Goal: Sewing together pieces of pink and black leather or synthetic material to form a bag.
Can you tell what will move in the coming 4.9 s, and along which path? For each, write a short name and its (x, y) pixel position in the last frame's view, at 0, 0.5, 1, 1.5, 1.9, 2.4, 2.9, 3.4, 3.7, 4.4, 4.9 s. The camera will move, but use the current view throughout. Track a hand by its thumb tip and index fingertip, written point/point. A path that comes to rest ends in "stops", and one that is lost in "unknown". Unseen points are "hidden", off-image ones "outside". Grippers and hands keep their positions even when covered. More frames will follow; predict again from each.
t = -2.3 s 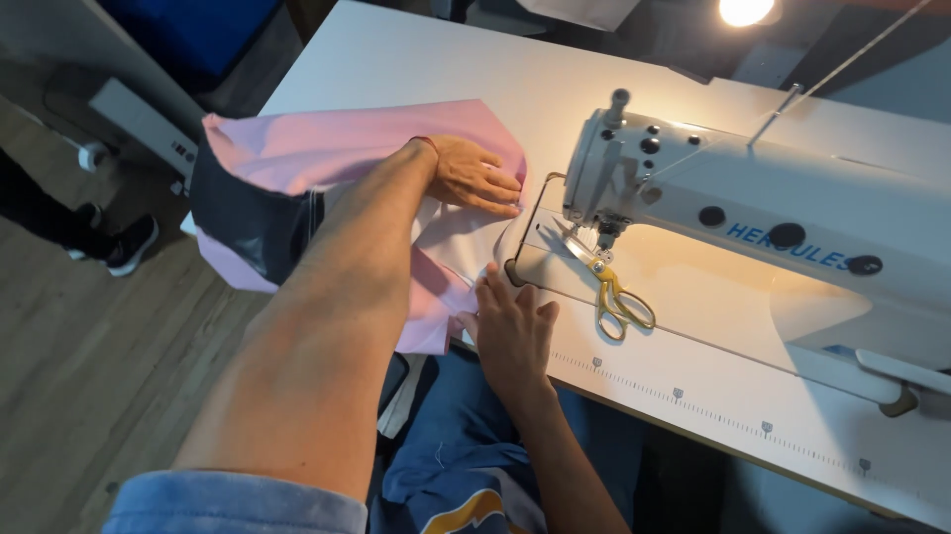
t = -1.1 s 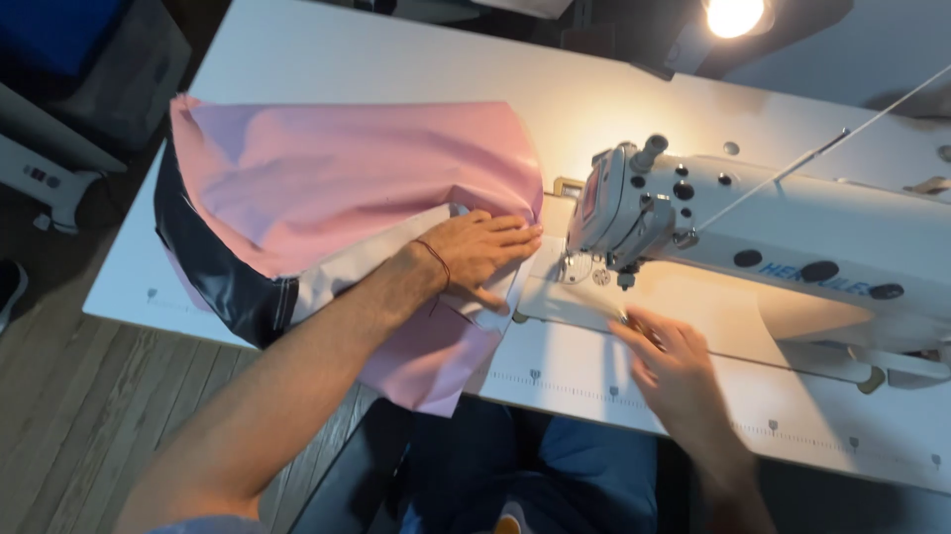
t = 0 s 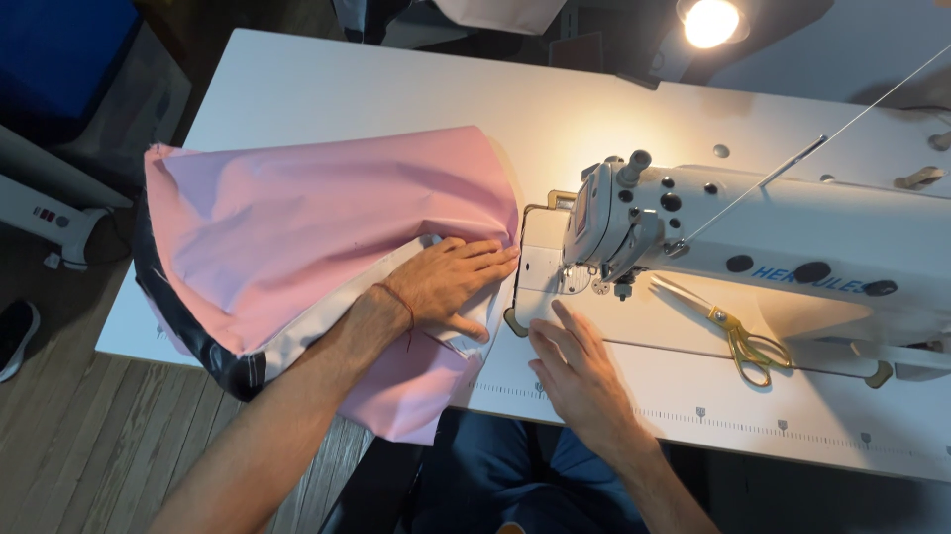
pink, white and black leather bag: (330, 270) (331, 264) (330, 264) (333, 262) (329, 259) (329, 266) (334, 262) (376, 250) (385, 263) (381, 271) (372, 275)
left hand: (482, 338)/(511, 260) (483, 337)/(512, 260) (482, 338)/(511, 260) (484, 338)/(513, 258) (483, 336)/(514, 256) (481, 338)/(509, 260) (485, 337)/(513, 259) (519, 307)/(543, 247) (526, 307)/(550, 255) (541, 303)/(543, 256) (540, 305)/(545, 259)
right hand: (533, 366)/(534, 330) (584, 303)/(563, 276) (575, 303)/(556, 276) (532, 310)/(539, 268) (538, 340)/(551, 296) (524, 299)/(536, 239) (517, 318)/(520, 293) (517, 377)/(514, 349) (532, 390)/(523, 364) (546, 382)/(532, 365) (545, 382)/(532, 364)

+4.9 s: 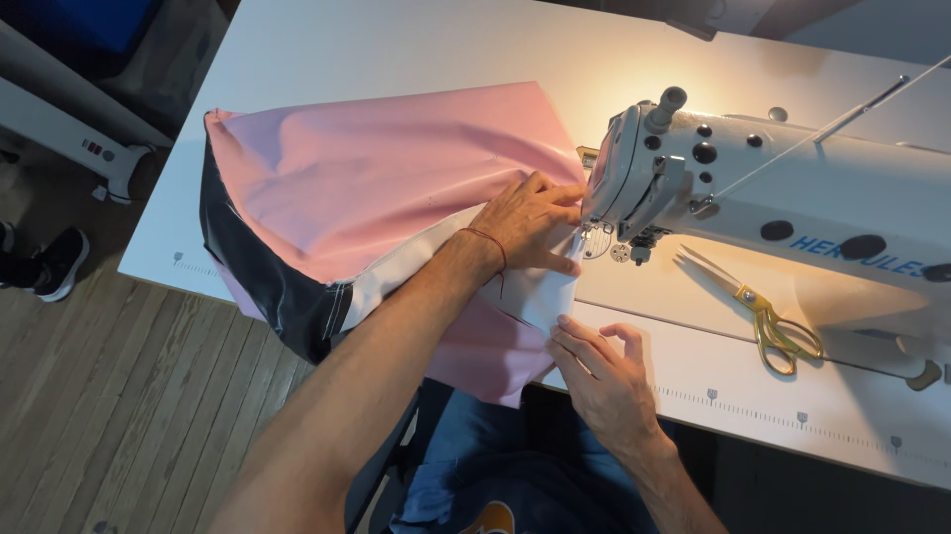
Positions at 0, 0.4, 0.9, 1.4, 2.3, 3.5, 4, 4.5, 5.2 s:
left hand: (574, 282)/(587, 233) (574, 282)/(586, 235) (572, 281)/(589, 234) (577, 281)/(592, 233) (548, 336)/(555, 253) (563, 317)/(575, 281) (570, 316)/(577, 276) (565, 321)/(571, 284) (575, 309)/(577, 278)
right hand: (566, 366)/(555, 345) (560, 364)/(551, 345) (559, 361)/(554, 343) (559, 368)/(554, 350) (558, 368)/(548, 344) (551, 369)/(550, 337) (633, 385)/(641, 349) (861, 397)/(890, 389) (860, 386)/(909, 370)

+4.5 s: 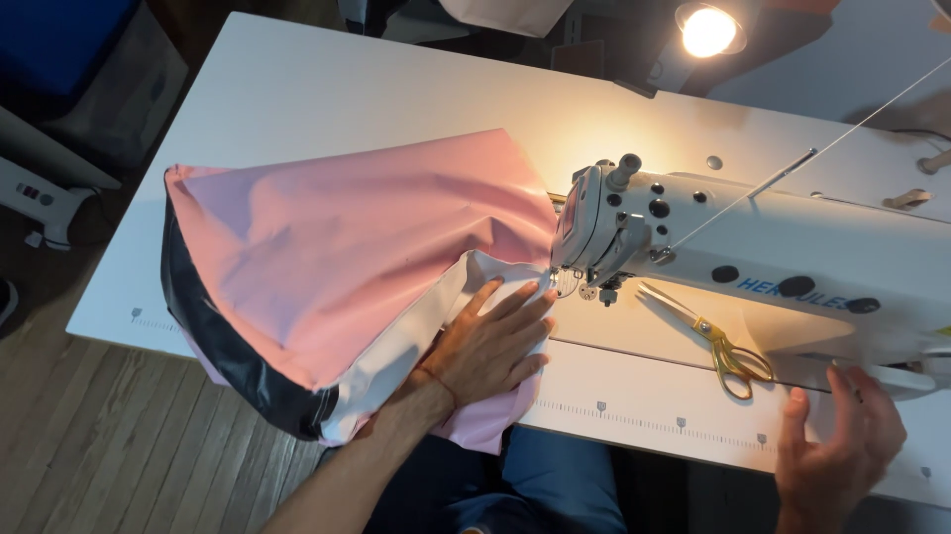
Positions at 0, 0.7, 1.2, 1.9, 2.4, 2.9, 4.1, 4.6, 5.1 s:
pink, white and black leather bag: (364, 289) (372, 278) (369, 273) (365, 270) (367, 270) (372, 269) (375, 253) (378, 247) (379, 245)
left hand: (544, 359)/(545, 322) (553, 348)/(550, 316) (550, 343)/(550, 311) (553, 342)/(552, 307) (555, 338)/(553, 298) (557, 331)/(553, 294) (557, 312)/(553, 269) (562, 300)/(550, 266) (522, 430)/(527, 384)
right hand: (810, 399)/(833, 389) (808, 389)/(844, 369) (812, 407)/(808, 393) (809, 385)/(874, 360) (808, 393)/(864, 368) (807, 397)/(864, 374) (804, 401)/(863, 379) (806, 394)/(864, 375) (628, 412)/(646, 384)

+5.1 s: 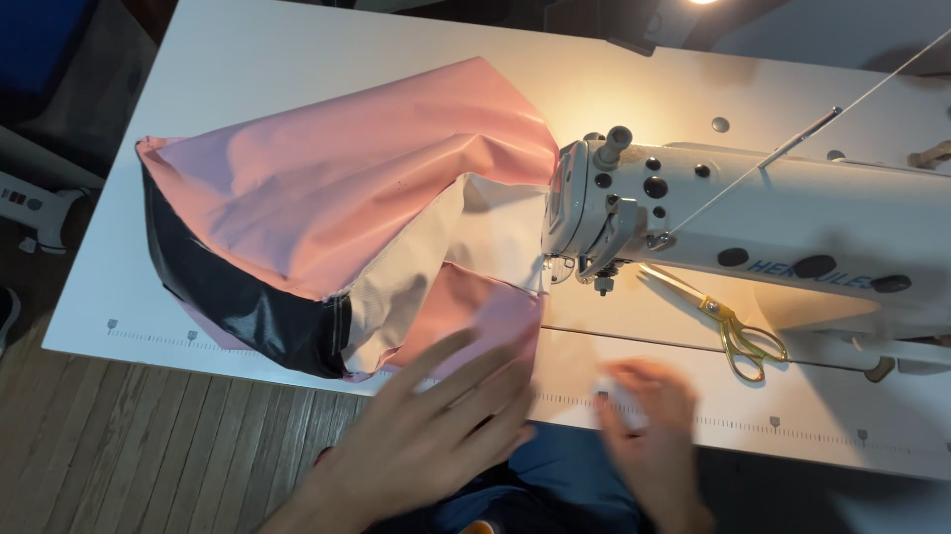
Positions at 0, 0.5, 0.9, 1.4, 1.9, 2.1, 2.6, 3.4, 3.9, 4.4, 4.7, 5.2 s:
pink, white and black leather bag: (354, 230) (351, 256) (300, 257) (317, 335) (316, 317) (326, 314) (324, 316) (321, 325) (325, 327) (325, 321) (326, 320) (328, 312)
left hand: (505, 415)/(509, 369) (242, 317)/(164, 206) (114, 207)/(64, 240) (121, 435)/(48, 400) (507, 320)/(513, 291) (519, 314)/(521, 287) (519, 293)/(523, 288) (518, 284)/(512, 282) (519, 279)/(514, 276) (519, 277)/(516, 273) stops
right hand: (619, 396)/(636, 367) (487, 398)/(497, 365) (529, 403)/(529, 371) (522, 394)/(545, 357) (526, 366)/(531, 309) (513, 363)/(530, 319) (517, 355)/(527, 325) (509, 361)/(520, 316) (509, 361)/(522, 316) (510, 358)/(523, 313) stops

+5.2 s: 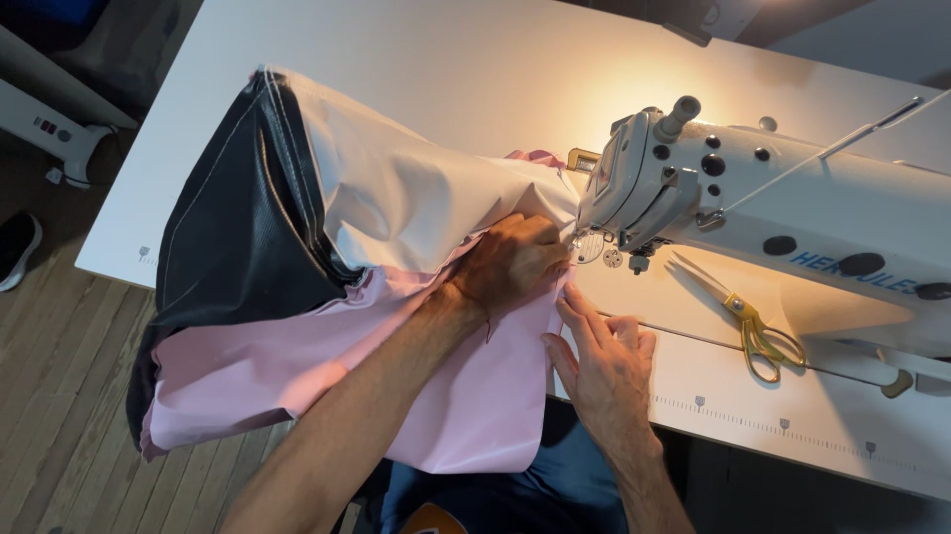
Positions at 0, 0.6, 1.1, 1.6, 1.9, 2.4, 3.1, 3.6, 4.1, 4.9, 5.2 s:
pink, white and black leather bag: (364, 282) (357, 269) (360, 263) (363, 258) (366, 257) (363, 259) (353, 256) (358, 268) (362, 267) (369, 256) (371, 254)
left hand: (563, 265)/(560, 261) (563, 260)/(561, 258) (565, 257)/(558, 255) (564, 256)/(558, 254) (567, 256)/(562, 255) (564, 255)/(561, 256) (560, 252)/(556, 251) (562, 267)/(555, 266) (559, 288)/(561, 270) (567, 295)/(574, 252) (568, 294)/(573, 248)

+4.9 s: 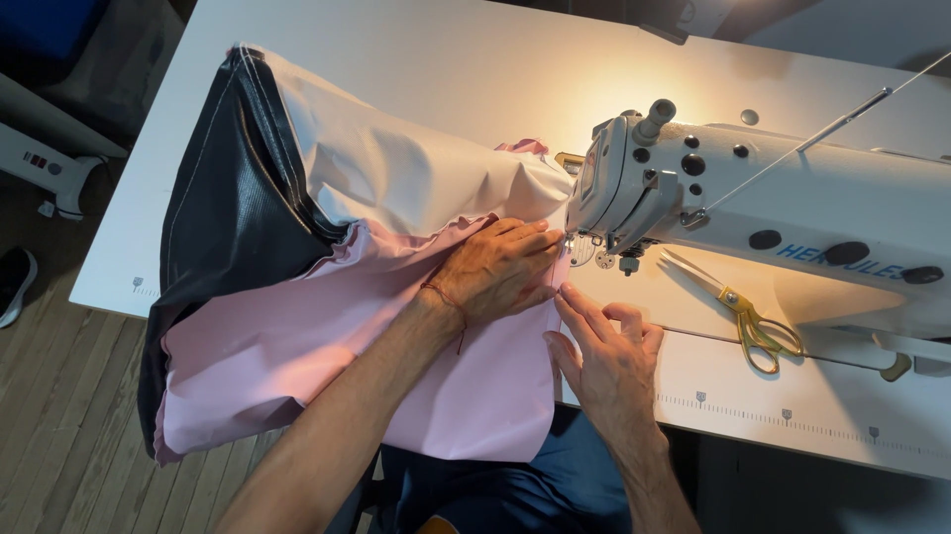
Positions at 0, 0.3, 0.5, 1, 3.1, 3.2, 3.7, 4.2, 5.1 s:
pink, white and black leather bag: (354, 263) (356, 260) (354, 253) (352, 239) (373, 319) (370, 301) (349, 299) (327, 327) (340, 322)
left hand: (553, 289)/(557, 246) (553, 288)/(556, 242) (554, 288)/(556, 245) (556, 273)/(551, 238) outside (414, 501)/(467, 407) (564, 332)/(585, 281) (523, 376)/(524, 358) (538, 310)/(550, 288)
right hand: (547, 342)/(559, 296) (549, 340)/(559, 293) (549, 338)/(560, 292) (549, 335)/(559, 290) (534, 462)/(546, 397) (539, 464)/(542, 394) (524, 459)/(541, 395) (552, 357)/(558, 311) (542, 362)/(560, 313)

